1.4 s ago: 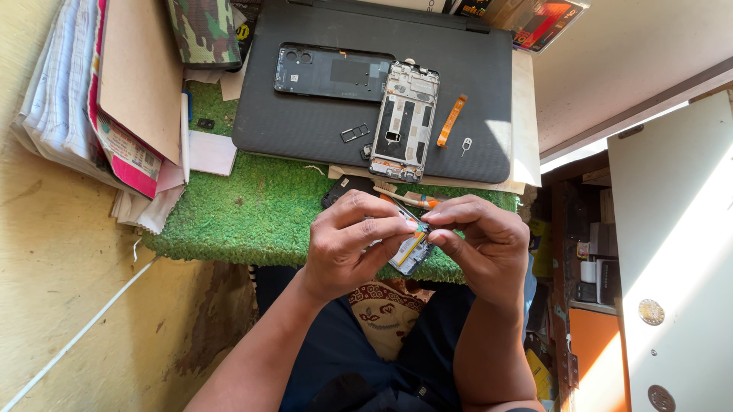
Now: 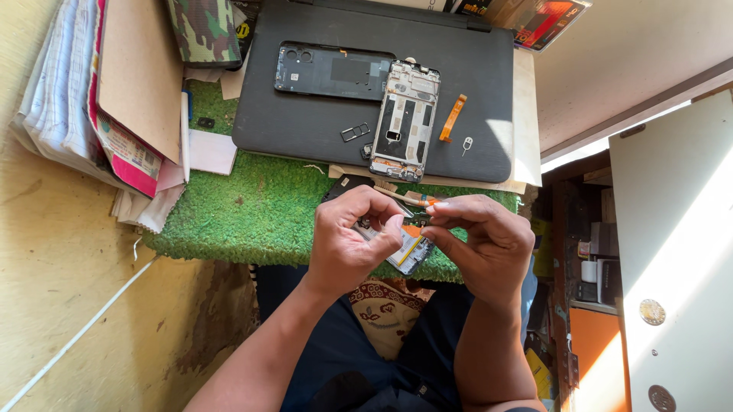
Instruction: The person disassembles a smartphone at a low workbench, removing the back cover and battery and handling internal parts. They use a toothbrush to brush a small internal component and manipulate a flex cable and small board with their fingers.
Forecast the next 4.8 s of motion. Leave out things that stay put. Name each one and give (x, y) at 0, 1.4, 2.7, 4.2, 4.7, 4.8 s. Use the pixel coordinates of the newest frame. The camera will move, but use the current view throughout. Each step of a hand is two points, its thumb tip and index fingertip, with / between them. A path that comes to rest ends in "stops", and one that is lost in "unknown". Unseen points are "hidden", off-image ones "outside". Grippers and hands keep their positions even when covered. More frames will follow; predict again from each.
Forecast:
small green circuit board: (417, 220) (424, 221) (446, 201) (421, 219) stops
left hand: (399, 222)/(395, 217) (413, 231)/(409, 211) (388, 223)/(381, 217) (399, 215)/(401, 205) (400, 215)/(401, 202) (401, 216)/(400, 199)
right hand: (426, 231)/(441, 205) (435, 233)/(449, 193) (460, 206)/(470, 197) (438, 223)/(446, 208) (435, 219)/(444, 197) (437, 218)/(447, 198)

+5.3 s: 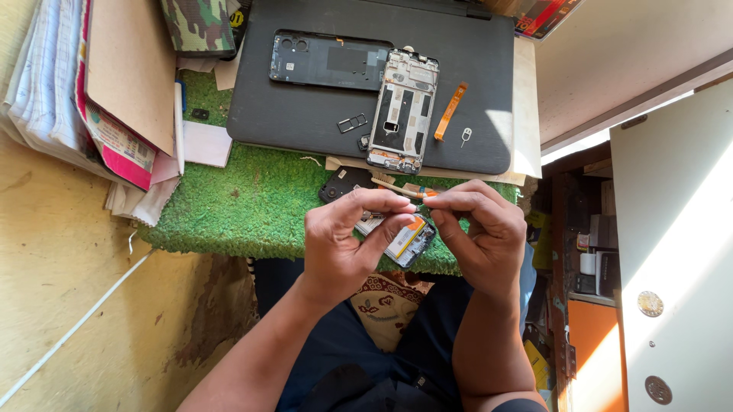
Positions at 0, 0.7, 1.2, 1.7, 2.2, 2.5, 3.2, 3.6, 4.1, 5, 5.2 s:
small green circuit board: (420, 207) (413, 210) (415, 207) (414, 205) (415, 205) (412, 205) (406, 213) (411, 212) (424, 210) stops
left hand: (409, 218)/(402, 201) (404, 215)/(398, 198) (405, 214)/(398, 196) (406, 216)/(398, 193) (404, 215)/(391, 188) (402, 215)/(390, 187) (401, 218)/(373, 193) (406, 225)/(384, 197) (425, 230)/(420, 206) (409, 224)/(407, 209) (402, 218)/(398, 203)
right hand: (434, 209)/(433, 197) (415, 217)/(424, 203) (414, 211)/(427, 200) (414, 212)/(423, 202) (410, 214)/(419, 206) (406, 216)/(416, 207) (407, 222)/(420, 205) (415, 219)/(418, 207) (423, 215)/(426, 205) (427, 217)/(438, 203) (429, 219)/(445, 202)

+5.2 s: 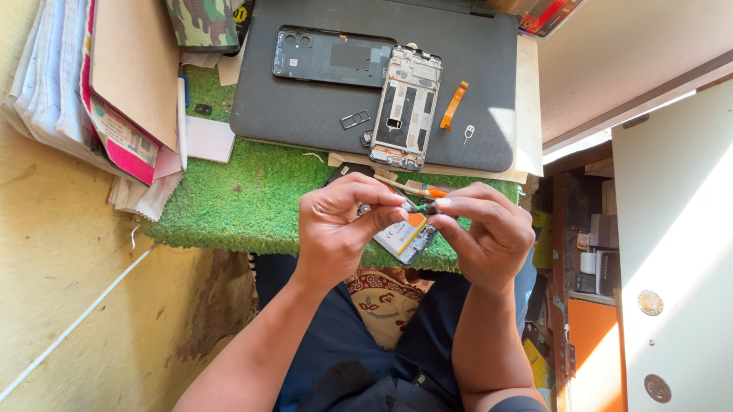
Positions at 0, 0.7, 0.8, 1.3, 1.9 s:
small green circuit board: (421, 208) (424, 217) (424, 216) (423, 226) (425, 230)
left hand: (404, 215)/(400, 200) (407, 224)/(406, 210) (408, 223)/(407, 209) (407, 223)/(410, 212) (407, 228)/(410, 222)
right hand: (430, 216)/(446, 200) (427, 226)/(444, 215) (428, 227)/(443, 215) (427, 238)/(439, 229) (428, 243)/(443, 235)

